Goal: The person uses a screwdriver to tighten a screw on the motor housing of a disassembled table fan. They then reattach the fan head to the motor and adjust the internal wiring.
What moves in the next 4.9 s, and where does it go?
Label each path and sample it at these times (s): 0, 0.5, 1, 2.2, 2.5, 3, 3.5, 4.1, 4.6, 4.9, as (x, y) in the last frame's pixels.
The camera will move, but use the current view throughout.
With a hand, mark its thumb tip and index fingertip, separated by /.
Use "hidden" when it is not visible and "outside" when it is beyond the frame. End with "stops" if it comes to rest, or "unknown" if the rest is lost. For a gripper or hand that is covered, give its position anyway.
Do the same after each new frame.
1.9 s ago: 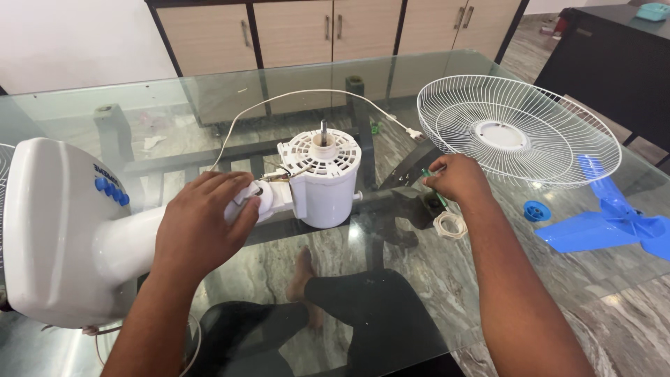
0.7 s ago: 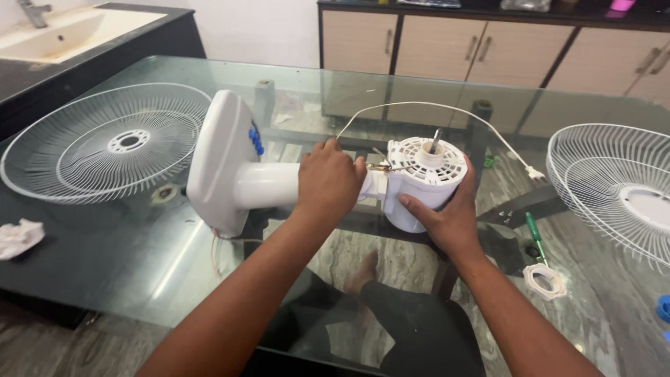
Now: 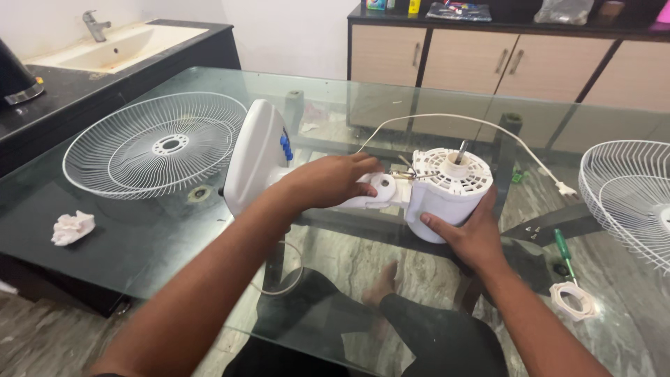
white table fan body with motor: (335, 188) (339, 192) (336, 189) (336, 199) (339, 197) (343, 196) (339, 200) (339, 199) (344, 199) (345, 201)
small white wing knob bolt: (364, 180) (374, 183) (377, 187) (383, 191) (385, 192) (374, 187) stops
left hand: (376, 194)/(379, 170) (378, 200)/(376, 173) (378, 201)/(370, 174) (370, 197)/(391, 185) (384, 201)/(376, 182) (375, 164)/(370, 166) (365, 202)/(389, 192) (365, 199)/(389, 183) (379, 194)/(371, 188) (364, 190)/(387, 193)

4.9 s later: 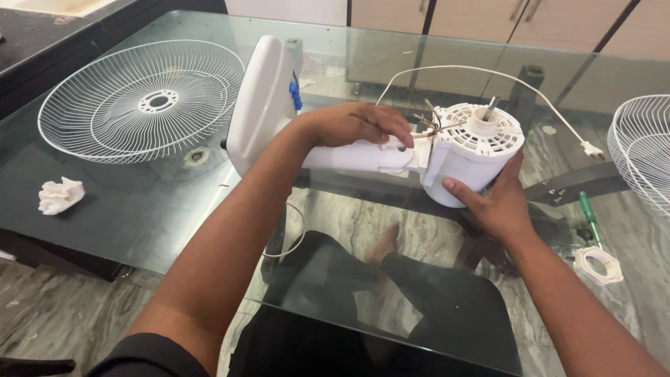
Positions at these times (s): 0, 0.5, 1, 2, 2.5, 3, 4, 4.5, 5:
left hand: (382, 144)/(408, 147) (393, 138)/(395, 134) (394, 121)/(388, 130) (389, 102)/(396, 120) (392, 107)/(399, 125) (395, 108)/(405, 116) (389, 96)/(393, 115) (389, 103)/(400, 117) (397, 119)/(405, 127)

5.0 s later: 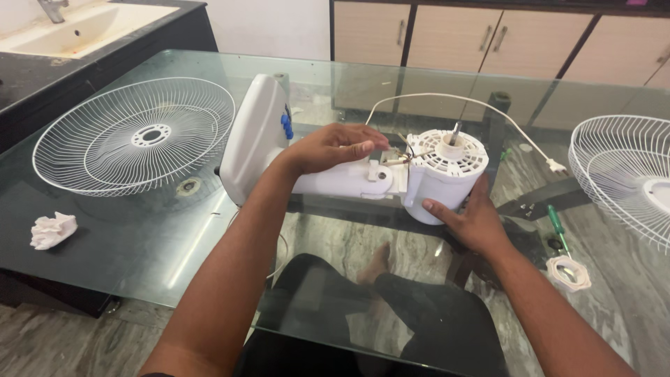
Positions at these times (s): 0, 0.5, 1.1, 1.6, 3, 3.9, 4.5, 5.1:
white table fan body with motor: (337, 179) (338, 182) (335, 175) (337, 167) (326, 170) stops
small white wing knob bolt: (374, 172) (371, 172) (373, 163) hidden (555, 179) (581, 202) (591, 195) (574, 222)
left hand: (372, 147)/(381, 154) (375, 149)/(365, 165) (379, 144)/(376, 134) (365, 163)/(360, 152) (391, 194)/(391, 152) stops
right hand: (426, 204)/(468, 166) (427, 205)/(467, 167) (440, 195)/(500, 176) (352, 173)/(362, 142) (550, 189)/(562, 179) (590, 202)/(595, 201) (588, 203)/(602, 211) (586, 223)/(588, 214)

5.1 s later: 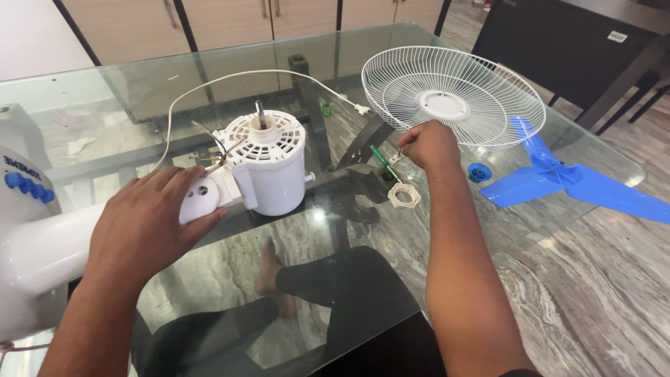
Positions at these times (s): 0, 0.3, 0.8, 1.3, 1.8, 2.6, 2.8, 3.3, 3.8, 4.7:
small white wing knob bolt: (396, 157) (398, 160) (400, 151) (402, 159) (393, 159) (393, 154) (393, 153) (395, 164) (395, 164) (401, 174)
right hand: (404, 153)/(402, 146) (402, 153)/(407, 149) (399, 152)/(411, 154) (401, 156)/(407, 155) (397, 155)/(403, 151) (400, 157)/(409, 155) (395, 156)/(407, 154) (395, 152)/(405, 152) (394, 157)/(401, 154) (395, 169)/(406, 167)

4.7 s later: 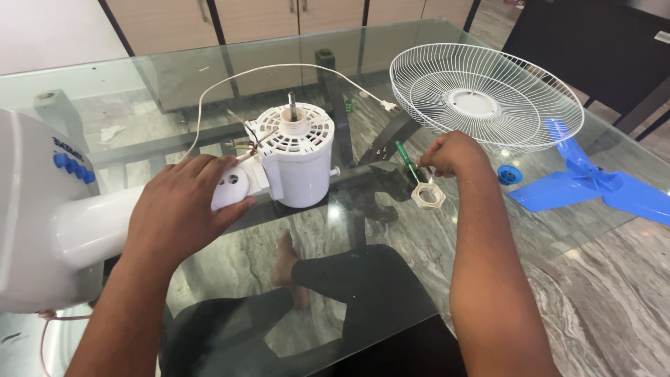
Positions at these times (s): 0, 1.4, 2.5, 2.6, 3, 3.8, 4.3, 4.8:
small white wing knob bolt: (425, 170) (403, 154) (395, 157) (391, 156) (390, 156) (399, 156) (405, 160) (405, 160)
right hand: (419, 164)/(431, 162) (410, 154)/(410, 147) (401, 153)/(415, 150) (402, 154)/(413, 148) (406, 163)/(407, 156) (408, 155)/(406, 148) (405, 155)/(410, 150) (406, 159)/(411, 154)

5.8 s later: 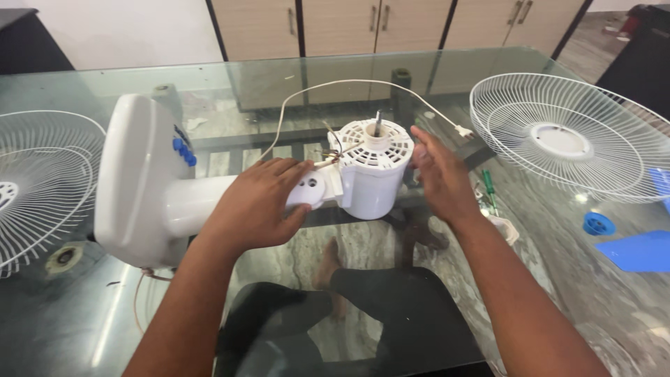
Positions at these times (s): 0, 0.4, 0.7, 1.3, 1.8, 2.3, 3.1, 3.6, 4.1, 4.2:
white table fan body with motor: (246, 199) (248, 196) (250, 195) (253, 197) (245, 196) (240, 202) (239, 215) (241, 216) (231, 213) (231, 211)
left hand: (304, 210)/(307, 163) (303, 211)/(308, 162) (301, 212)/(310, 163) (300, 213)/(310, 162) (300, 198)/(306, 158) (294, 202)/(295, 172) (298, 223)/(294, 193) (310, 231)/(293, 188) (306, 224)/(295, 174) (306, 223)/(296, 174)
right hand: (422, 152)/(414, 133) (387, 168)/(399, 129) (387, 172)/(399, 133) (397, 166)/(406, 139) (400, 179)/(406, 142) (387, 191)/(376, 154) (352, 213)/(372, 147) (352, 214)/(365, 149) (356, 209)/(370, 150) (356, 209)/(370, 150)

